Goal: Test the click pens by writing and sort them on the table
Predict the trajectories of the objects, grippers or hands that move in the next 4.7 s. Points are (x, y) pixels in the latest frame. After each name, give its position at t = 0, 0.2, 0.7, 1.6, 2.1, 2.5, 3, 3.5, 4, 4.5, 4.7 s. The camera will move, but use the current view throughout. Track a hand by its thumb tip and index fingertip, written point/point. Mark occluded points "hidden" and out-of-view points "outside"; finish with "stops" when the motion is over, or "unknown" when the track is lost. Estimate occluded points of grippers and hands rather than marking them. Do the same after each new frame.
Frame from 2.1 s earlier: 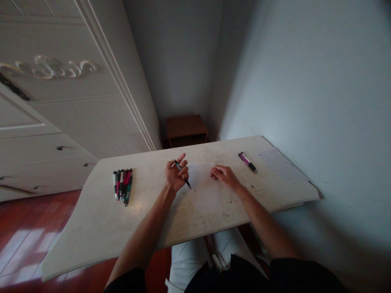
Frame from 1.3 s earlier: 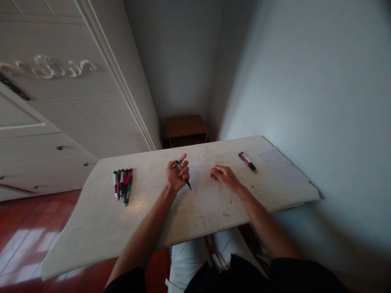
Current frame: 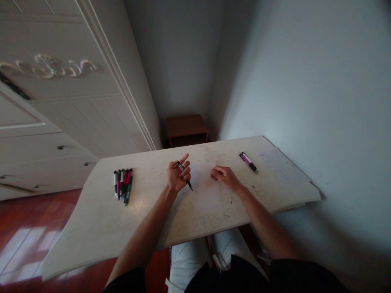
green click pen: (185, 175) (184, 173) (181, 173) (196, 172) (209, 164) (220, 173) (206, 161) (202, 166) (202, 165) (201, 166) (205, 163)
left hand: (179, 160)/(187, 155) (177, 158)/(186, 155) (174, 159)/(179, 154) (194, 166)/(195, 162) (180, 159)/(192, 157) (186, 167)/(188, 164) (189, 170)/(191, 170) (187, 169)/(189, 168) (191, 177)/(190, 168) stops
right hand: (211, 171)/(212, 178) (211, 171)/(212, 177) (210, 172)/(209, 172) (206, 178)/(203, 177) (207, 177)/(208, 175) (209, 173)/(209, 168) (199, 164)/(200, 166) (195, 168)/(194, 169) (195, 167)/(194, 168) (195, 168)/(194, 170) (197, 165)/(197, 169)

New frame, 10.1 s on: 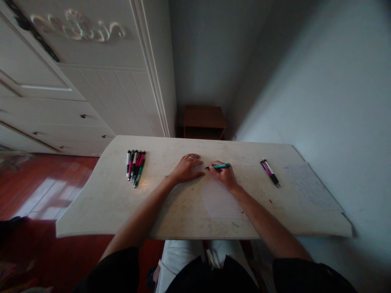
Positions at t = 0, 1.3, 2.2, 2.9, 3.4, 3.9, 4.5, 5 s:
green click pen: (219, 167) (219, 166) (219, 167) (233, 159) (221, 166) (220, 167) (223, 165) (220, 166)
right hand: (210, 167)/(208, 168) (212, 166)/(210, 168) (210, 168)/(208, 170) (224, 156)/(222, 160) (211, 167)/(210, 170) (211, 168)/(209, 170) (214, 166)/(213, 169) (211, 165)/(209, 166)

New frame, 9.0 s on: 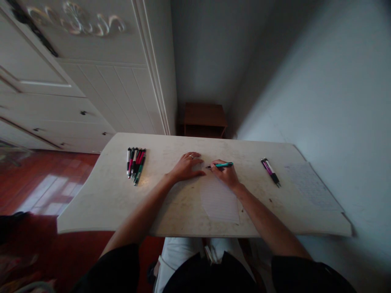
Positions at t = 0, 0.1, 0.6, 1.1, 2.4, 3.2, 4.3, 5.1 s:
green click pen: (221, 165) (221, 165) (221, 165) (221, 165) (224, 163) (225, 164) (225, 163) (242, 151)
right hand: (212, 165)/(210, 167) (212, 165)/(210, 167) (212, 165)/(210, 167) (212, 166)/(210, 167) (216, 164)/(214, 166) (216, 162)/(214, 165) (218, 161)/(217, 164) (237, 152)/(245, 143)

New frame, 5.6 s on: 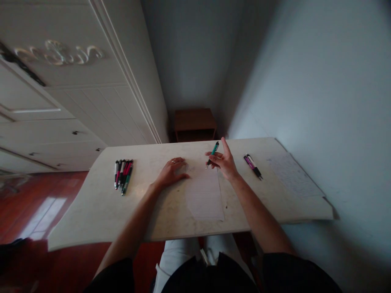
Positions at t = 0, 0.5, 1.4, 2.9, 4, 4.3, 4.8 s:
green click pen: (213, 153) (219, 147) (243, 177) (262, 165) (262, 169) stops
red click pen: (118, 175) (118, 175) (118, 175) (118, 175) (114, 177) (100, 182) (139, 162)
left hand: (189, 176)/(187, 165) (184, 181)/(184, 176) (185, 182)/(184, 179) (186, 184)/(185, 179) (116, 186)/(117, 187) (90, 192)/(99, 189) (131, 172)/(135, 169)
right hand: (210, 156)/(220, 139) (222, 156)/(216, 151) (246, 176)/(239, 168) (266, 171)/(262, 172) (261, 198)/(259, 195) stops

